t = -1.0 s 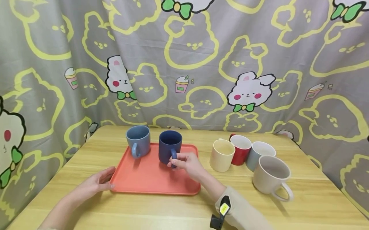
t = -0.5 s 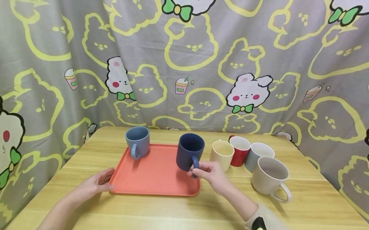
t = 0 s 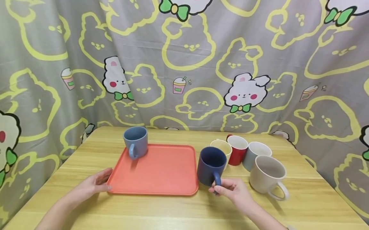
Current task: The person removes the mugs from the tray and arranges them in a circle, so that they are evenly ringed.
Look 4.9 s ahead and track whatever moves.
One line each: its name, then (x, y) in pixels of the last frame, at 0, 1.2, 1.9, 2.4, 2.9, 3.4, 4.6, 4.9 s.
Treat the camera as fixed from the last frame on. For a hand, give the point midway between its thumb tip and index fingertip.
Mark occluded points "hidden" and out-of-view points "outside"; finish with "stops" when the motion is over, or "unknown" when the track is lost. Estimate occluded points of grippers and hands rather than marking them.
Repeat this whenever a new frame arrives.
navy blue mug: (212, 165) (223, 173) stops
wide steel-blue mug: (135, 141) (135, 141) (135, 141) (135, 141) (135, 141) (135, 141) (138, 149) (144, 140)
right hand: (213, 189) (221, 196) (231, 159) (176, 138) (140, 142) (129, 154) (135, 156) (143, 150)

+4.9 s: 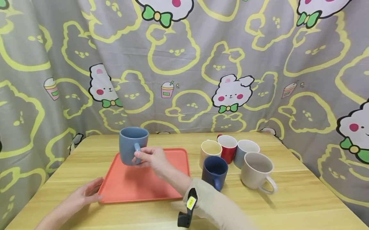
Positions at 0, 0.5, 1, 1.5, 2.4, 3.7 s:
wide steel-blue mug: (133, 146) (160, 130) (196, 131) (233, 136) (249, 166) (241, 184)
right hand: (133, 156) (162, 144) (203, 148) (243, 156) (261, 191) (252, 209)

